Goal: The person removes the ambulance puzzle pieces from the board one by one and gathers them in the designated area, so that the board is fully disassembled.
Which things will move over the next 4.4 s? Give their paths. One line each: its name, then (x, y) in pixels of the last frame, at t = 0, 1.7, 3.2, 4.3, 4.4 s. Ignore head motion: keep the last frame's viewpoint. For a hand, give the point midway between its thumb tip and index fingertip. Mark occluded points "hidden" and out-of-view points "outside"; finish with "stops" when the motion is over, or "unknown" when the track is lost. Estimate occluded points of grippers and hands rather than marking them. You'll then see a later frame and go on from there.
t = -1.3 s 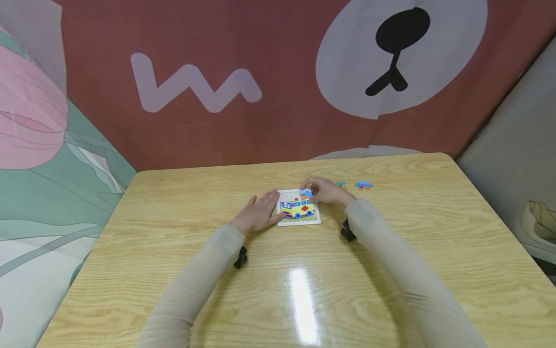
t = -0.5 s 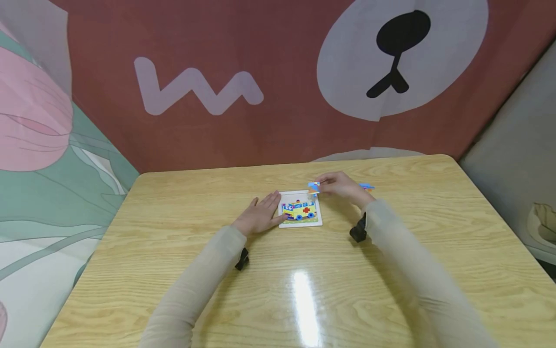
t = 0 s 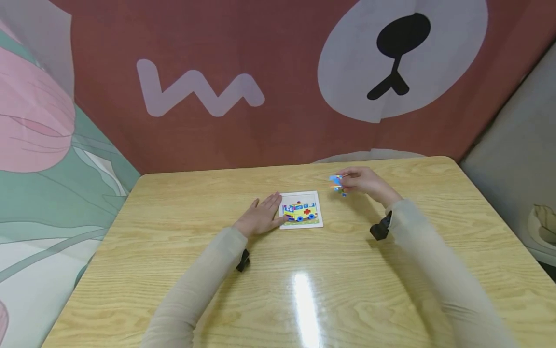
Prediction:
blue and orange puzzle piece: (336, 182) (385, 182) (388, 188) stops
right hand: (341, 178) (392, 178) (396, 184) stops

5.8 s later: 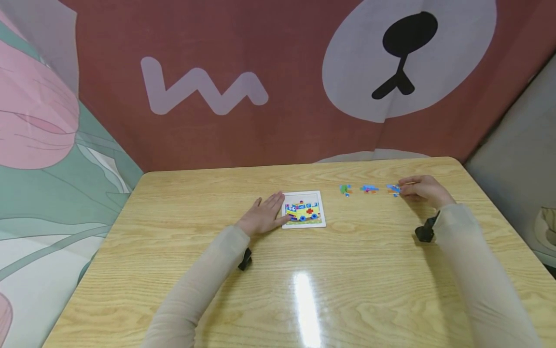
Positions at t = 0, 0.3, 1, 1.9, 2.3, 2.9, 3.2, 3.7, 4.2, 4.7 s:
right hand: (402, 185) (392, 177) (330, 188) (297, 208) (294, 209) (293, 209) (294, 210) (294, 209) (294, 206) (295, 205)

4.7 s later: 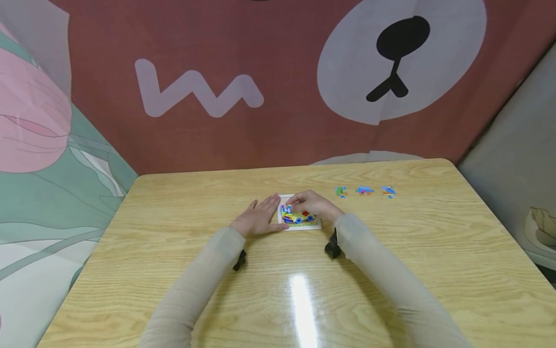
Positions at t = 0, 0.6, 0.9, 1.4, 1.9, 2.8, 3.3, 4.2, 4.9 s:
ambulance windshield puzzle piece: (287, 209) (291, 204) (300, 200) (323, 198) (340, 204) (346, 207) stops
right hand: (291, 207) (295, 200) (306, 196) (329, 195) (347, 200) (353, 203) (353, 204) (354, 201) (321, 198)

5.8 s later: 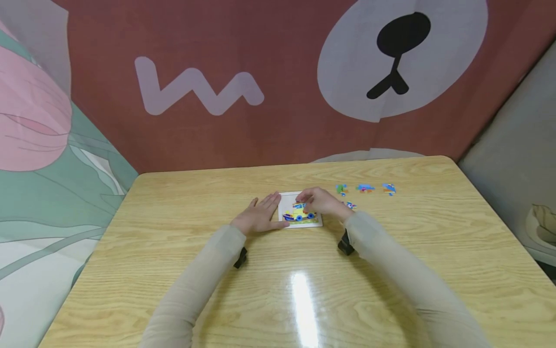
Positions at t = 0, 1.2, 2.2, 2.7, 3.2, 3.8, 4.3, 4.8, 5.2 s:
yellow puzzle piece with red siren: (298, 207) (298, 206) (299, 205) (300, 203) (316, 200) (337, 196) (353, 197) (365, 200) (367, 203)
right hand: (302, 206) (300, 209) (300, 207) (303, 199) (321, 195) (344, 189) (361, 191) (372, 194) (374, 197)

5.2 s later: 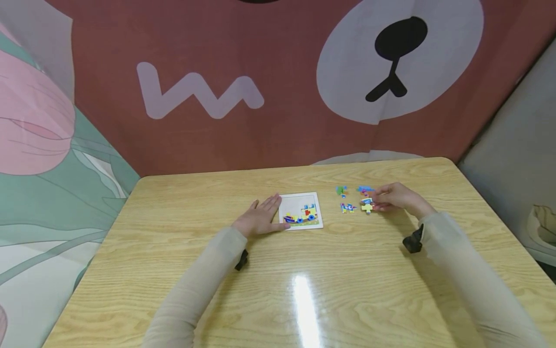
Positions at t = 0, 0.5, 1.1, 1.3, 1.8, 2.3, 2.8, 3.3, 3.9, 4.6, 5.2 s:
right hand: (374, 198) (374, 201) (375, 201) (375, 201) (375, 202) (374, 199) (347, 195) (321, 203) (311, 212) stops

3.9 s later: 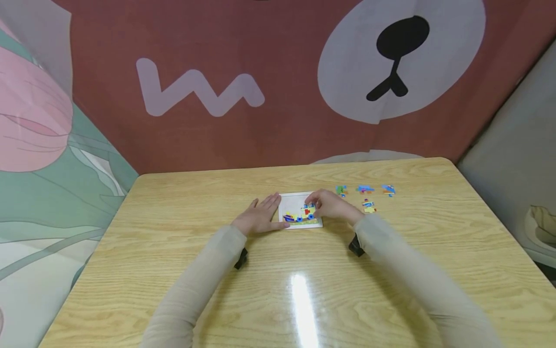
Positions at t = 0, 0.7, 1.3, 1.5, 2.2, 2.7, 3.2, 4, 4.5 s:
puzzle piece with red cross: (309, 209) (308, 208) (308, 208) (307, 208) (311, 203) (315, 201) (326, 197) (358, 193) (373, 196)
right hand: (311, 211) (311, 211) (310, 211) (310, 210) (315, 202) (322, 197) (332, 192) (365, 187) (380, 190)

